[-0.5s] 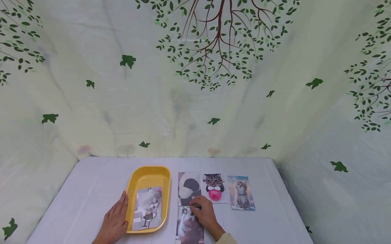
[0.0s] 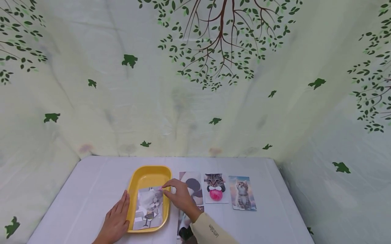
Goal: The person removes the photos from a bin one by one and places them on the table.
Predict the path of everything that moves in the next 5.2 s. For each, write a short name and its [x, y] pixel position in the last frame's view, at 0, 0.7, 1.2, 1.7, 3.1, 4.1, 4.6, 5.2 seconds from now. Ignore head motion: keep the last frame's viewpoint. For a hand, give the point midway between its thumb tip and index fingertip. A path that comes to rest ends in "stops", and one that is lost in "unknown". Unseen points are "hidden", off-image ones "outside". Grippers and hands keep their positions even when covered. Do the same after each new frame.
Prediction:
pale photo of a fluffy animal on a chair: [149, 208] [149, 208] [146, 210] [147, 211] [147, 211] [168, 191] [208, 205] [223, 226]
right hand: [157, 189] [139, 191] [140, 193] [139, 193] [139, 194] [168, 173] [204, 186] [216, 205]

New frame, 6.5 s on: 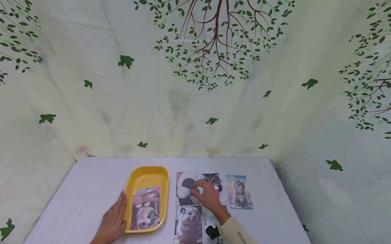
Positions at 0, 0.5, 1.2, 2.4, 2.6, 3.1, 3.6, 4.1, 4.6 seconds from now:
pinkish-brown animal photo: [147, 208] [147, 208] [145, 210] [145, 208] [145, 201] [169, 193] [216, 207] [243, 222] [250, 233]
right hand: [184, 189] [138, 191] [136, 195] [136, 191] [141, 185] [167, 175] [211, 189] [236, 203] [239, 214]

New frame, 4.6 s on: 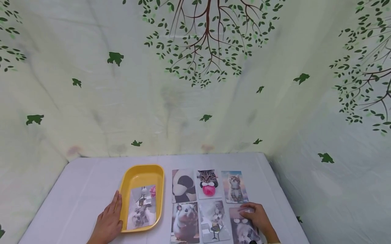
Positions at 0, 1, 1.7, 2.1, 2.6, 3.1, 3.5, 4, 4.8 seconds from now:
pale animal photo with a pink corner: [142, 207] [142, 207] [142, 207] [141, 209] [140, 210] [137, 207] [141, 196] [174, 183] [239, 202]
right hand: [235, 209] [192, 193] [131, 189] [134, 189] [132, 189] [130, 189] [140, 176] [173, 164] [234, 182]

